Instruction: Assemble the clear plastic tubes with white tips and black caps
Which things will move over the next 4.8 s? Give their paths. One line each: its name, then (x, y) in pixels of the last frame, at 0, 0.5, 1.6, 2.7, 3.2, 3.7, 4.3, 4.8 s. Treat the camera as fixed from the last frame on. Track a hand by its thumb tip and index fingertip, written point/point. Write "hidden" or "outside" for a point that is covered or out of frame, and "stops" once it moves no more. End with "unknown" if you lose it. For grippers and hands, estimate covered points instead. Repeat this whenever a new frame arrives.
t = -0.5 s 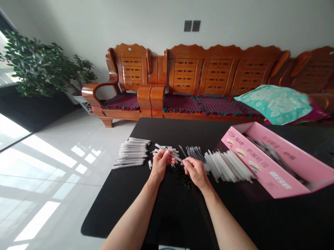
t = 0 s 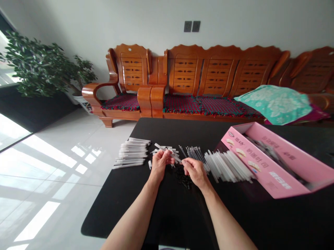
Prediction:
clear plastic pen tube: (169, 153) (168, 153) (168, 153) (168, 153) (167, 152) (160, 150) (154, 150) (163, 151)
white pen cap: (158, 146) (158, 146) (158, 146) (158, 146) (156, 145) (151, 145) (152, 145) (154, 146)
thin pen refill: hidden hidden hidden hidden (178, 159) (189, 159) (202, 160) (205, 164)
left hand: (170, 150)/(172, 153) (170, 150)/(171, 153) (170, 150)/(171, 153) (170, 150)/(171, 153) (168, 149)/(170, 152) (163, 148)/(165, 150) (154, 145)/(157, 147) (165, 149)/(168, 150)
right hand: (182, 161)/(182, 168) (182, 162)/(181, 166) (181, 163)/(181, 161) (181, 163)/(180, 163) (182, 163)/(181, 163) (183, 168)/(185, 170) (204, 160)/(204, 165) (207, 161)/(208, 163)

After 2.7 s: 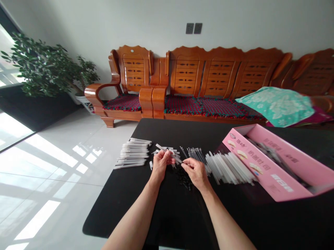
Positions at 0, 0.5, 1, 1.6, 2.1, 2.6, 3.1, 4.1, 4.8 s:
clear plastic pen tube: (170, 153) (169, 153) (161, 151) (155, 150) (164, 151) (173, 158) (176, 160) stops
white pen cap: (159, 147) (158, 146) (152, 146) (154, 146) (155, 146) (164, 149) (168, 153) stops
small black pen tip: (183, 162) (183, 162) (185, 169) hidden hidden hidden hidden hidden hidden
thin pen refill: hidden (179, 160) (190, 161) (203, 161) (206, 165) hidden hidden hidden hidden
left hand: (171, 151)/(172, 154) (170, 150)/(171, 153) (164, 148)/(166, 151) (156, 146)/(158, 148) (167, 150)/(169, 151) (166, 150)/(170, 147) (169, 151)/(172, 152) stops
right hand: (182, 164)/(182, 164) (183, 164)/(183, 165) (184, 169)/(186, 171) (205, 162)/(205, 167) (208, 163)/(209, 165) (178, 163)/(178, 169) (178, 163)/(177, 171) (178, 164)/(178, 173) (178, 164)/(178, 169)

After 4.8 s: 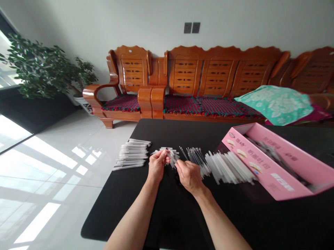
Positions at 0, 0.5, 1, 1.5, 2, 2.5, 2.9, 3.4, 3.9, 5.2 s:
clear plastic pen tube: (176, 160) (181, 165) (199, 159) (236, 164) hidden hidden hidden hidden hidden hidden
clear plastic pen tube: hidden hidden (128, 166) (128, 166) (127, 168) (127, 169) (128, 168) (151, 161) (175, 148) (169, 153)
white pen cap: (166, 153) (156, 151) (163, 151) (163, 152) hidden hidden hidden hidden hidden hidden
white pen cap: hidden hidden hidden hidden hidden hidden hidden hidden (165, 140) (158, 146)
left hand: (167, 151)/(169, 152) (158, 147)/(160, 148) (165, 151)/(164, 151) (166, 153)/(165, 151) (142, 157)/(144, 159) (134, 170)/(135, 170) (134, 169)/(136, 166) (160, 161)/(161, 162) (170, 152)/(170, 153) (168, 150)/(171, 153)
right hand: (177, 164)/(177, 170) (181, 166)/(181, 173) (199, 157)/(198, 156) (230, 158)/(232, 156) (211, 156)/(210, 156) (206, 156)/(205, 156) (205, 157)/(204, 157) (188, 161)/(184, 165) (190, 157)/(185, 161) (183, 161)/(182, 166)

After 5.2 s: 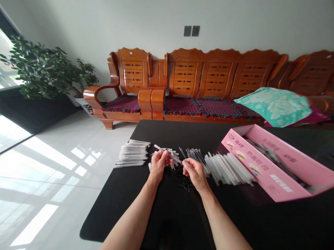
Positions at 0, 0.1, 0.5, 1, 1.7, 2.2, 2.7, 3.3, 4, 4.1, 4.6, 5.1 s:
clear plastic pen tube: (169, 154) (169, 154) (169, 154) (168, 154) (168, 154) (165, 153) (162, 152) (149, 149) (177, 161) stops
white pen cap: (158, 147) (158, 147) (157, 147) (157, 147) (157, 147) (155, 147) (153, 147) (138, 147) (153, 151) (156, 152) (168, 155) (168, 154)
thin pen refill: hidden hidden hidden hidden hidden (178, 161) (184, 164) (204, 160) hidden hidden hidden hidden
left hand: (168, 151)/(171, 154) (169, 151)/(171, 154) (168, 151)/(170, 154) (168, 151)/(170, 154) (168, 151)/(170, 154) (166, 150)/(168, 153) (164, 149)/(167, 152) (148, 145)/(151, 148) (177, 160)/(179, 162) (174, 157)/(177, 155) (171, 154)/(175, 157) (168, 152)/(172, 155)
right hand: (183, 162)/(182, 167) (183, 162)/(182, 169) (183, 161)/(181, 167) (182, 162)/(181, 167) (182, 162)/(181, 167) (182, 163)/(181, 167) (182, 167)/(181, 168) (206, 162)/(206, 167) (180, 165)/(177, 166) (180, 166)/(179, 171) (181, 165)/(178, 173) (177, 165)/(177, 173)

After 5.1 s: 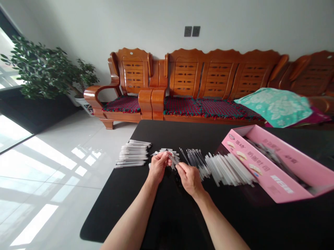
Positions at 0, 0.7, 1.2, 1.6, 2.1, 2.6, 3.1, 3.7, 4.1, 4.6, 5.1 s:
clear plastic pen tube: (177, 164) (178, 164) (184, 163) (219, 158) (238, 165) hidden hidden hidden hidden hidden hidden
clear plastic pen tube: hidden hidden (130, 165) (130, 165) (130, 165) (130, 165) (130, 165) (130, 167) (139, 165) (180, 160) (175, 154)
white pen cap: (168, 155) (169, 155) (161, 153) (163, 153) (162, 153) (161, 152) hidden hidden hidden hidden hidden
left hand: (168, 152)/(172, 155) (170, 153)/(173, 156) (160, 148)/(163, 150) (167, 152)/(165, 150) (165, 152)/(164, 152) (162, 152)/(162, 150) (157, 151)/(158, 151) (137, 167)/(138, 165) (149, 162)/(151, 163) (182, 159)/(187, 159) (174, 151)/(175, 153)
right hand: (177, 165)/(177, 173) (179, 163)/(175, 172) (184, 164)/(182, 168) (218, 159)/(219, 157) (228, 159)/(230, 157) (211, 158)/(209, 158) (209, 158)/(208, 158) (209, 158)/(208, 158) (204, 158)/(202, 157) (189, 162)/(187, 168) (190, 161)/(188, 164)

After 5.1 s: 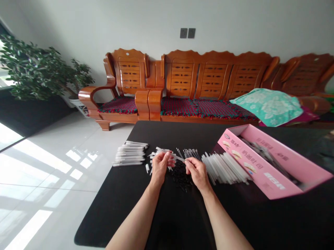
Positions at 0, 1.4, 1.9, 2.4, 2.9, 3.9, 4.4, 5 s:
right hand: (186, 161)/(184, 164) (182, 165)/(180, 171) (183, 163)/(180, 170) (181, 165)/(182, 168) (180, 166)/(182, 170) (181, 166)/(182, 165) stops

